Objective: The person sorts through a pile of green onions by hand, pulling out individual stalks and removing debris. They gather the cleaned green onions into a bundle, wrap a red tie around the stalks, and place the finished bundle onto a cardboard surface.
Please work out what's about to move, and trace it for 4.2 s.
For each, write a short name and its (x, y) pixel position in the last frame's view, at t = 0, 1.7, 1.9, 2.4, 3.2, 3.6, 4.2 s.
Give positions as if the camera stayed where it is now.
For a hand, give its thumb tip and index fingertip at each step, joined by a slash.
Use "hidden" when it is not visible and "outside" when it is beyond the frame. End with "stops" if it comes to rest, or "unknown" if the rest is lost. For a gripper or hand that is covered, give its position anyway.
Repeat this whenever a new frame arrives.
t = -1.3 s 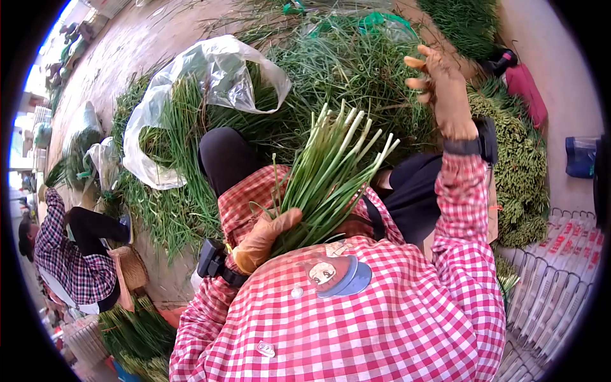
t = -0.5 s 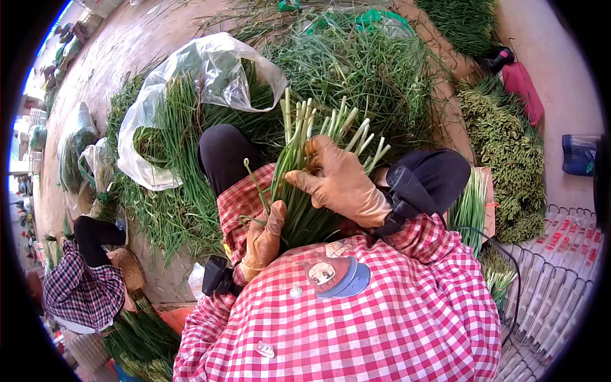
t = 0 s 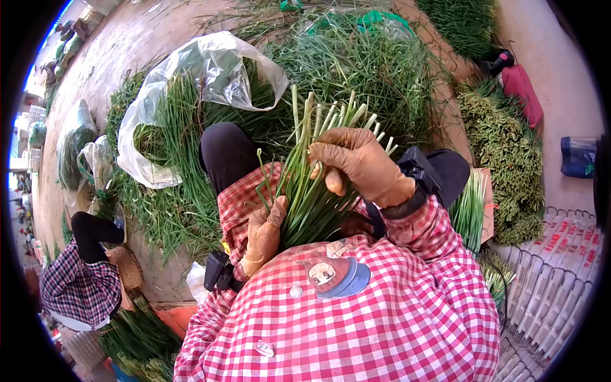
left hand: (280, 200)/(291, 197) (279, 201)/(286, 193) (289, 206)/(291, 198) (288, 205)/(294, 200) (285, 211)/(290, 198) (306, 218)/(308, 204) (268, 187)/(292, 189)
right hand: (314, 148)/(311, 159) (432, 100)/(438, 93) (345, 111)/(346, 88) (444, 48)/(421, 39) (440, 30)/(447, 22) (331, 108)/(343, 103) (358, 197)/(350, 191)

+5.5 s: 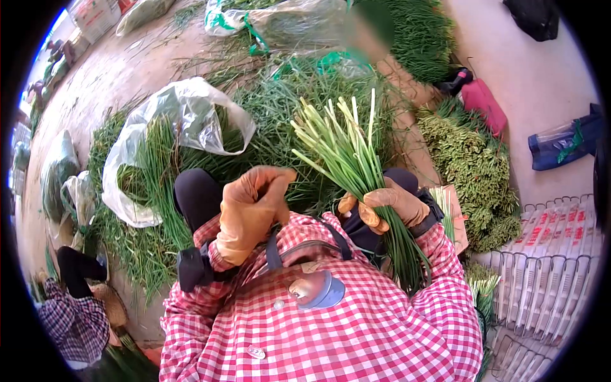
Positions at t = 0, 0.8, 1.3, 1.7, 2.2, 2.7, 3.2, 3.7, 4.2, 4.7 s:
bunch of green onions with clean white ends: (363, 177) (357, 184) (357, 187) (358, 184) (355, 188) (340, 191) (343, 199) (392, 176) (315, 171) (314, 181)
left hand: (286, 182)/(290, 175) (289, 211)/(297, 199) (283, 172)/(283, 178) (264, 209)/(267, 191) (266, 166)/(274, 181) (293, 163)/(287, 166) (275, 154)/(272, 160) (349, 189)/(340, 149) (322, 145)/(331, 116) (284, 108)/(293, 107)
right hand: (368, 195)/(359, 214) (361, 207)/(348, 213) (359, 216)/(346, 216) (353, 208)/(346, 209) (349, 212)/(342, 209) (339, 222)/(335, 217) (353, 229)/(343, 231) (405, 197)/(376, 205) (369, 93)/(349, 95) (321, 107)/(313, 78)

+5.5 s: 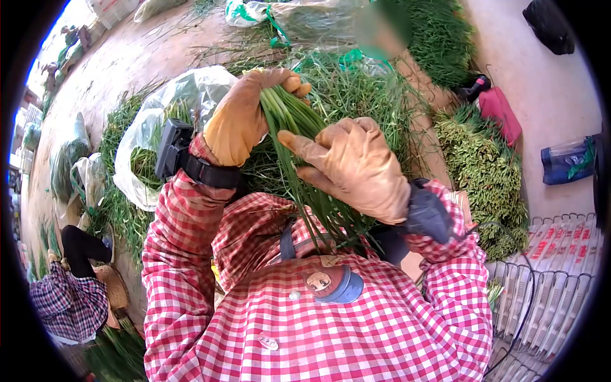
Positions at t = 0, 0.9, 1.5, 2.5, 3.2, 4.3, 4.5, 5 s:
bunch of green onions with clean white ends: (304, 143) (285, 104) (243, 51) (319, 114) (284, 85) (464, 213) (490, 244) (438, 240)
left hand: (280, 69)/(288, 79) (234, 37)/(250, 41) outside (228, 28)/(237, 32) (275, 12)/(276, 5) (283, 28)/(305, 28) (263, 54)/(283, 55) (87, 185)/(94, 176)
right hand: (311, 160)/(296, 142) (298, 151)/(288, 130) (371, 186)/(376, 182) (438, 186)/(438, 167) (374, 212)/(378, 178) (465, 236)/(471, 212) (486, 246)/(500, 226) (434, 231)/(456, 199)

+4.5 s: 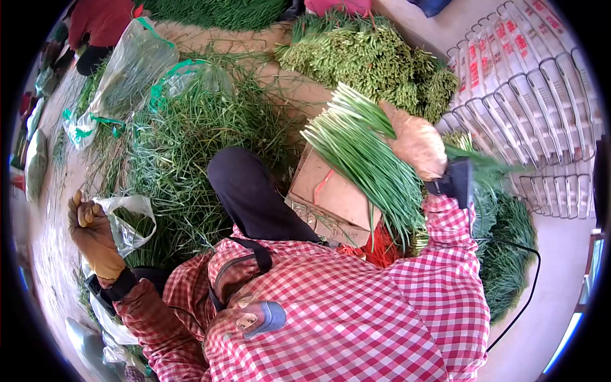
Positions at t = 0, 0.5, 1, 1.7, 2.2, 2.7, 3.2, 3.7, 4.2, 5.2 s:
bunch of green onions with clean white ends: (391, 129) (339, 170) hidden hidden hidden hidden hidden hidden hidden hidden
bunch of green onions with brownish ends: hidden (138, 292) (138, 292) (122, 268) (58, 277) (109, 314) (163, 293) (164, 285) (181, 278) (167, 279)
left hand: (71, 205)/(77, 193) (98, 362)/(95, 354) (142, 340)/(144, 338) (124, 279)/(128, 276) (70, 292)/(58, 300) (137, 351)/(128, 329) (199, 331)/(195, 307) (176, 327)/(181, 302) (197, 320)/(187, 305) (172, 316)/(181, 300)
right hand: (387, 135)/(385, 102) (326, 166)/(317, 120) (129, 239)/(118, 218) (120, 276)/(124, 267) (48, 263)/(57, 264) (57, 260)/(58, 250) (91, 244)/(95, 253) (142, 279)/(147, 259) (129, 275)/(116, 252) (130, 227)/(123, 200)

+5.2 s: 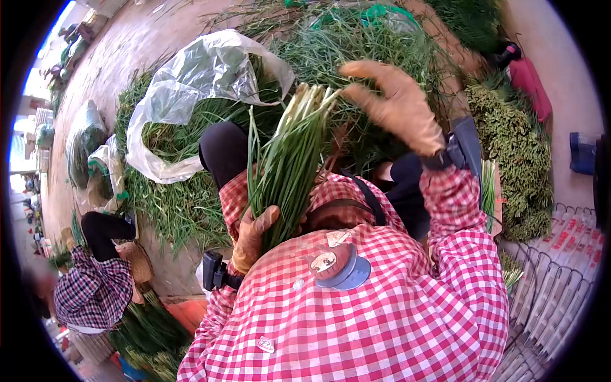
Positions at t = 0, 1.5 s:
bunch of green onions with brownish ends: (289, 167) (273, 163)
left hand: (273, 209)/(289, 199) (251, 207)/(267, 188)
right hand: (348, 99)/(348, 67) (358, 109)/(375, 74)

